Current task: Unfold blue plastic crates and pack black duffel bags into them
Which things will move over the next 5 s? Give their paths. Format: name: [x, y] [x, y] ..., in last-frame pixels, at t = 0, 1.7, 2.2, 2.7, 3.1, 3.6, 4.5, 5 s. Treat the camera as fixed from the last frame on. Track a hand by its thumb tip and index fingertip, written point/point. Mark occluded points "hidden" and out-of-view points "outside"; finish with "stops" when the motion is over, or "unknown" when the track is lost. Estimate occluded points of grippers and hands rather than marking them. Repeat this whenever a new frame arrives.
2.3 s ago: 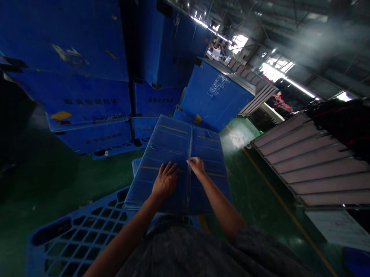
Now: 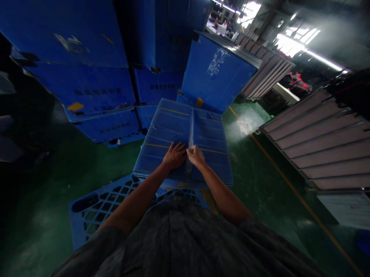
blue plastic crate with flaps: [185, 146] [185, 146] [185, 146] [185, 146] [185, 146] [185, 146] [182, 171] [181, 166]
strip of clear packing tape: [191, 140] hidden [187, 171] [192, 168] [192, 172] [191, 174] [188, 190] [184, 187]

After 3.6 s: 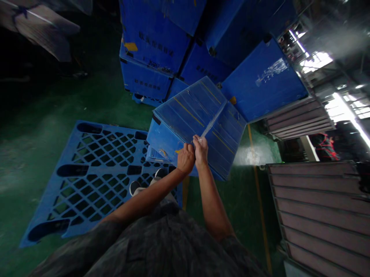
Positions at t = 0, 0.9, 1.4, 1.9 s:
blue plastic crate with flaps: [198, 131] [181, 141] [180, 137] [178, 146]
strip of clear packing tape: [210, 125] [205, 135] [203, 132] [205, 136]
left hand: [191, 150]/[191, 151] [179, 150]/[183, 141] [182, 136]/[184, 134] [183, 141]/[185, 137]
right hand: [193, 140]/[196, 137] [193, 153]/[193, 154] [194, 149]/[192, 149] [195, 155]/[192, 157]

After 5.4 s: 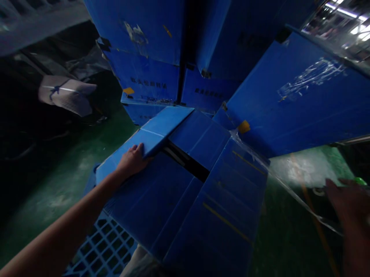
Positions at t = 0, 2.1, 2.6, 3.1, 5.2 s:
blue plastic crate with flaps: [185, 189] [192, 187] [182, 201] [176, 219] [184, 209]
left hand: [152, 156]/[141, 143] [193, 181]/[191, 169] unknown
right hand: [311, 167]/[316, 169] [283, 243]/[282, 226] [272, 259]/[263, 242] outside [209, 216]/[207, 209]

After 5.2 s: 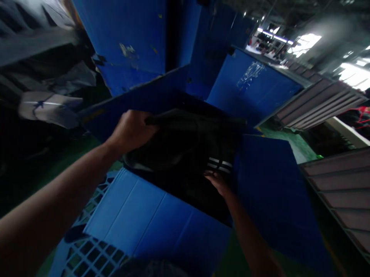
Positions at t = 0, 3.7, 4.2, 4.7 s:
black duffel bag: [176, 142] [183, 158] [168, 164] [165, 151]
left hand: [155, 127]/[153, 128] [157, 194]/[149, 190] [157, 187]/[152, 175] [153, 171]/[153, 162]
right hand: [204, 174]/[203, 172] [192, 163]/[204, 156] unknown

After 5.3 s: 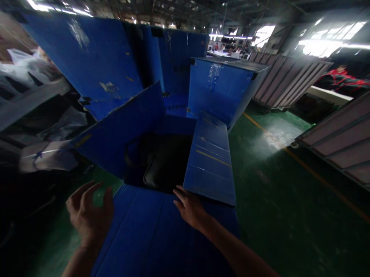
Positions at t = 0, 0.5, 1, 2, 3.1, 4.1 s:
blue plastic crate with flaps: [171, 181] [170, 180] [170, 177] [170, 177] [176, 183] [179, 163]
black duffel bag: [164, 163] [174, 165] [174, 169] [155, 161] hidden hidden
left hand: [112, 186]/[106, 179] [178, 141]/[175, 132] [179, 143]/[178, 143] [104, 174]/[92, 164] [168, 183]/[174, 176] [127, 164]/[132, 163]
right hand: [175, 199]/[172, 190] [230, 148]/[233, 138] [192, 143]/[191, 143] [178, 191]/[169, 182] outside [220, 152]/[227, 149]

